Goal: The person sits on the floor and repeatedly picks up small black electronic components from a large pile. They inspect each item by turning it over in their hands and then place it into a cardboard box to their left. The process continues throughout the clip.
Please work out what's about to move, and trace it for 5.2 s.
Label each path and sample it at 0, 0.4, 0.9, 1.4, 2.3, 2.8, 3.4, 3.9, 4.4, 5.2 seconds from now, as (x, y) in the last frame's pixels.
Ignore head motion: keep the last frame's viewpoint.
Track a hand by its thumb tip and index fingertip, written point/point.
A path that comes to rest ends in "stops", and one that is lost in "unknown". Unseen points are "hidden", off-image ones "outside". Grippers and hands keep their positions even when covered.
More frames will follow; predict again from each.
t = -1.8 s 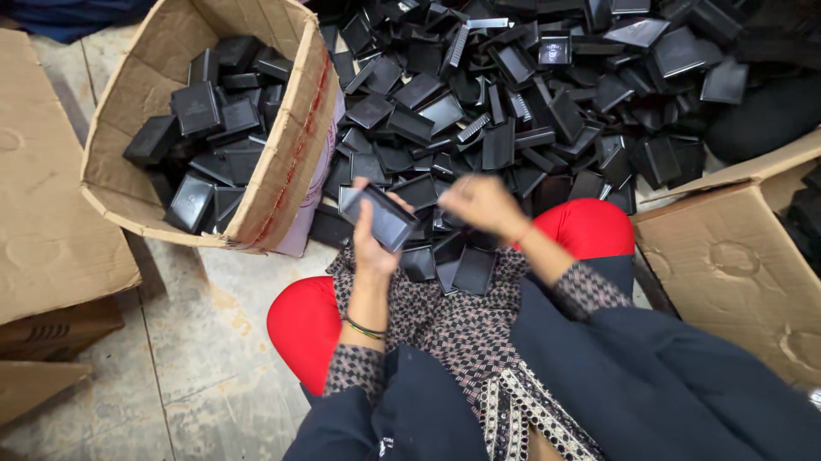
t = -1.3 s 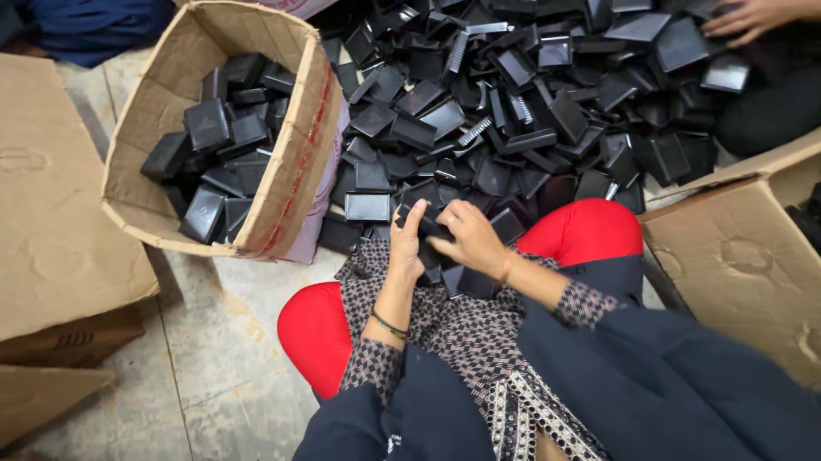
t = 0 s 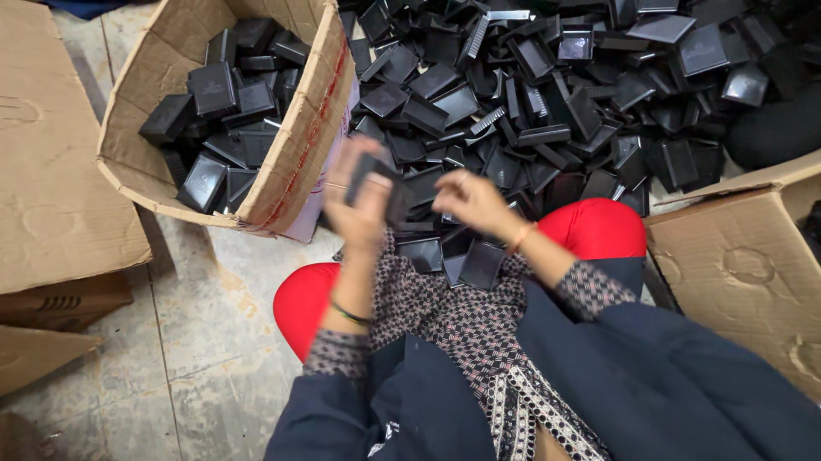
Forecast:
black plastic case: (376, 190) (216, 129) stops
black plastic case: hidden hidden (405, 239) (441, 187) (440, 211) (436, 232) (422, 225) (204, 103) (277, 63) (277, 63)
black plastic case: hidden hidden hidden (425, 116) (425, 116) (425, 116) (425, 116) (388, 101) (425, 182) (414, 219)
left hand: (375, 176)/(356, 149) (398, 185)/(388, 182) (390, 211)/(379, 209) (440, 188)/(443, 183) (429, 198)/(440, 201) (428, 233)/(421, 222) (410, 221)/(397, 211) (264, 140)/(223, 128) (428, 188)/(431, 186) (367, 199)/(400, 192)
right hand: (444, 205)/(446, 186) (458, 203)/(458, 189) (506, 108)/(534, 99) (452, 215)/(455, 182) (458, 239)/(449, 198) (455, 243)/(449, 211) (437, 239)/(431, 211) (400, 131)/(403, 123) (447, 220)/(459, 175) (433, 246)/(435, 217)

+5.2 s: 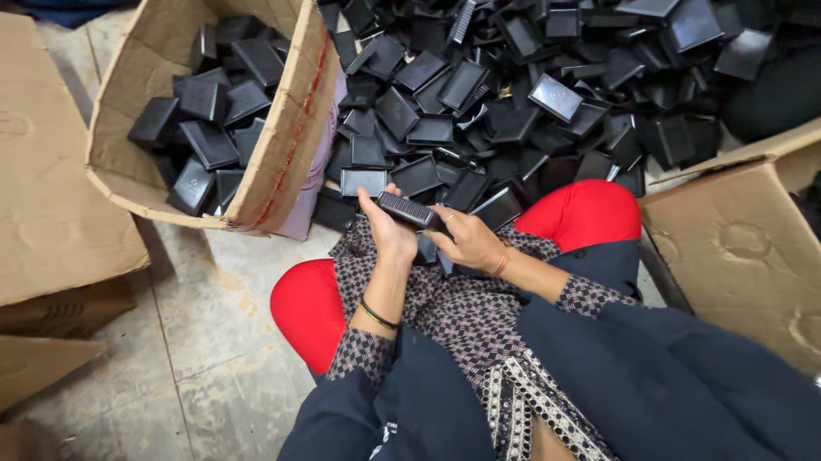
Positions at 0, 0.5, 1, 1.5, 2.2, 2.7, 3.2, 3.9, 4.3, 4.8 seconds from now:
black plastic case: (408, 211) (204, 105) (207, 113) (207, 113) (207, 113) (207, 113) (207, 113) hidden hidden hidden
black plastic case: hidden (465, 189) (356, 218) (388, 248) (423, 224) (416, 219) (421, 219) (208, 110) stops
black plastic case: hidden hidden hidden hidden hidden hidden hidden (467, 196) (424, 226) (412, 233)
left hand: (360, 194)/(393, 184) (254, 118)/(188, 117) (334, 192)/(332, 185) (371, 218)/(368, 216) (415, 194)/(413, 194) (365, 194)/(402, 183) (396, 192)/(393, 194) (432, 213)/(412, 207) (368, 201)/(409, 184) (381, 208)/(414, 198)
right hand: (427, 236)/(428, 208) (487, 191)/(480, 181) (473, 175)/(472, 155) (515, 153)/(521, 143) (430, 222)/(430, 192) (422, 231)/(420, 202) (439, 238)/(438, 216) (476, 201)/(489, 185) (434, 228)/(431, 220) (430, 233)/(414, 224)

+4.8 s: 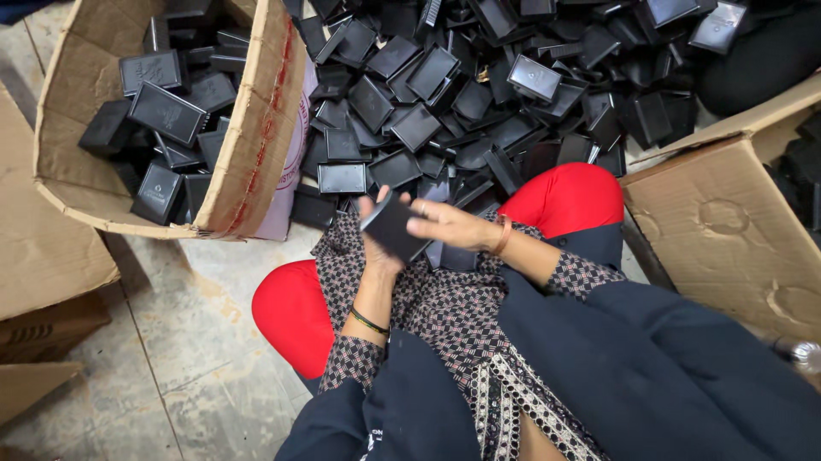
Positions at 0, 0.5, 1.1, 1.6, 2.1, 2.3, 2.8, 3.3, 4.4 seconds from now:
black plastic case: (395, 227) (363, 236) (413, 180) (396, 217) (222, 116) (163, 100) (144, 118) stops
glossy black case lid: (534, 77) (534, 77) (410, 171) hidden hidden hidden hidden hidden hidden
black plastic case half: hidden (443, 146) (451, 142) (451, 142) (450, 141) (445, 141) (351, 214) (384, 233) (406, 211)
left hand: (362, 202)/(395, 190) (343, 215)/(341, 211) (394, 174)/(411, 169) (345, 191)/(383, 181) (205, 113)/(182, 131) (293, 144)/(250, 142) (318, 185)/(337, 179) (364, 202)/(370, 201) (390, 184)/(388, 182)
right hand: (414, 226)/(397, 217) (534, 114)/(543, 97) (424, 206)/(424, 159) (420, 247)/(415, 202) (437, 144)/(459, 122) (437, 143)/(459, 119) (497, 178)/(515, 141) (430, 142)/(439, 98) (500, 106)/(524, 73)

